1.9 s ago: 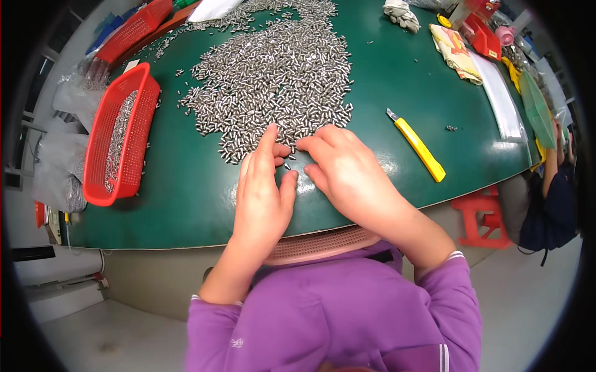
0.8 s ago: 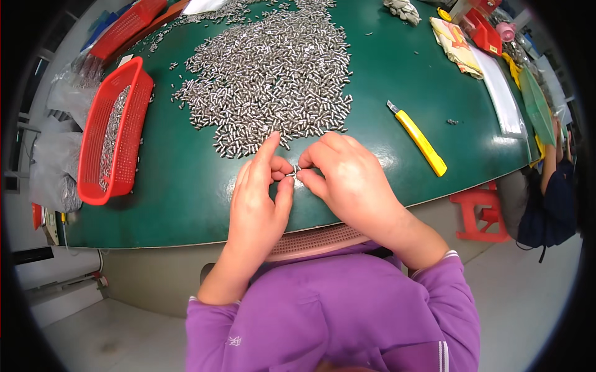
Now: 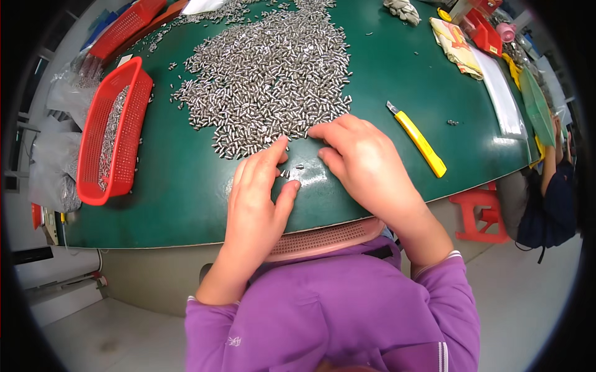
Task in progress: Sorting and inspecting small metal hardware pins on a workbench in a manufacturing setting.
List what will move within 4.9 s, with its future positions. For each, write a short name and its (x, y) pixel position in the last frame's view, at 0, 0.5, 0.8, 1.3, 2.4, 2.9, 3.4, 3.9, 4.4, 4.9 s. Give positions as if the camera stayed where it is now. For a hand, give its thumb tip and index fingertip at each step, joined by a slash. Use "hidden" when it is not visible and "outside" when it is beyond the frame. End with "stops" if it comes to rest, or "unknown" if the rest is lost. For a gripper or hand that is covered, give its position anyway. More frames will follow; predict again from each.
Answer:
left hand: (290, 183)/(281, 136) (291, 181)/(281, 133) (291, 177)/(274, 124) (290, 177)/(272, 126) (287, 178)/(274, 131) (284, 182)/(277, 136) (283, 182)/(279, 134) (282, 184)/(277, 133) (260, 177)/(245, 124) (264, 177)/(252, 129)
right hand: (327, 153)/(318, 135) (318, 158)/(316, 146) (317, 155)/(313, 144) (305, 168)/(305, 160) (304, 173)/(304, 166) (304, 179)/(305, 169) (305, 179)/(305, 172) (309, 178)/(307, 168) (298, 185)/(297, 176) (334, 295)/(320, 302)

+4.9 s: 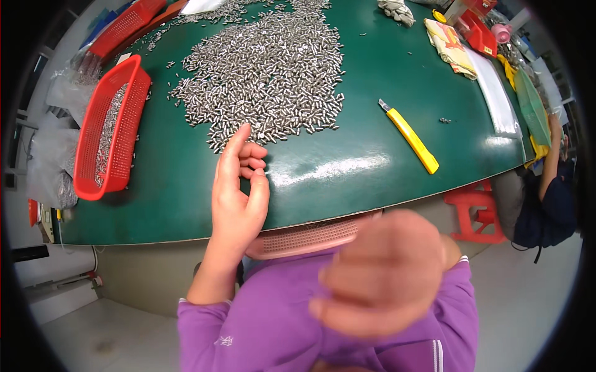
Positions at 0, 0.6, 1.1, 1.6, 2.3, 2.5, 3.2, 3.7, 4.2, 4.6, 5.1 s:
large pile of metal pins: (264, 78) (264, 78) (264, 78) (272, 74) (269, 78) (275, 80) (279, 71) (278, 81) (275, 97) stops
left hand: (258, 171)/(248, 124) (258, 169)/(246, 122) (209, 115)/(200, 82) (246, 100)/(229, 73) (229, 37)/(225, 26) (246, 33)/(251, 28) (272, 105)/(288, 86) (293, 181)/(311, 128) (274, 192)/(270, 149) (289, 186)/(281, 135) (288, 188)/(278, 137)
right hand: (328, 288)/(313, 294) (344, 327)/(361, 325) (343, 174)/(343, 159) (327, 172)/(328, 160) (325, 178)/(324, 164) (326, 178)/(325, 165) (325, 174)/(324, 164) (320, 173)/(318, 158) (316, 173)/(315, 161) (312, 179)/(314, 169) (310, 184)/(314, 175)

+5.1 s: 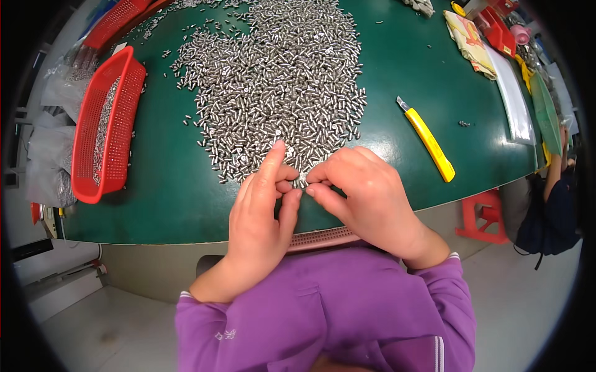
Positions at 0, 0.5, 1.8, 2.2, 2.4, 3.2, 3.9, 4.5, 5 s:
small bunch of metal pins: (301, 183) (304, 190) (302, 192) (303, 190) (302, 192) (298, 192) (296, 193) stops
left hand: (292, 192)/(282, 140) (293, 196)/(283, 145) (281, 203)/(280, 157) (284, 196)/(268, 144) (279, 193)/(266, 143) (284, 198)/(276, 151) (285, 201)/(268, 147) (283, 200)/(274, 150) (279, 198)/(274, 152)
right hand: (316, 189)/(321, 181) (318, 191)/(322, 187) (315, 202)/(311, 183) (312, 200)/(309, 183) (311, 200)/(309, 184) (309, 198)/(310, 187) stops

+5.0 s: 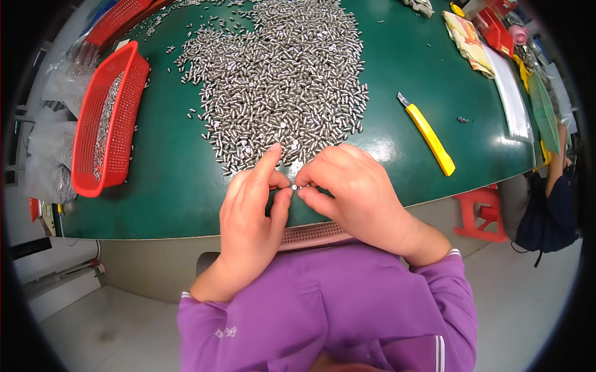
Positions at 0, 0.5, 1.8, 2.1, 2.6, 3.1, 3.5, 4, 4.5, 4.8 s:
left hand: (283, 191)/(279, 144) (264, 187)/(247, 138) (294, 189)/(284, 134) (293, 191)/(285, 135) (292, 193)/(286, 137) (289, 190)/(283, 137) (293, 190)/(277, 130) (293, 188)/(282, 129) (291, 190)/(279, 131) (292, 190)/(284, 137)
right hand: (309, 191)/(309, 181) (304, 204)/(300, 189) (317, 185)/(319, 177) (320, 187)/(314, 177) (320, 191)/(311, 176) (319, 189)/(315, 178) (318, 191)/(310, 168) (317, 189)/(312, 176) stops

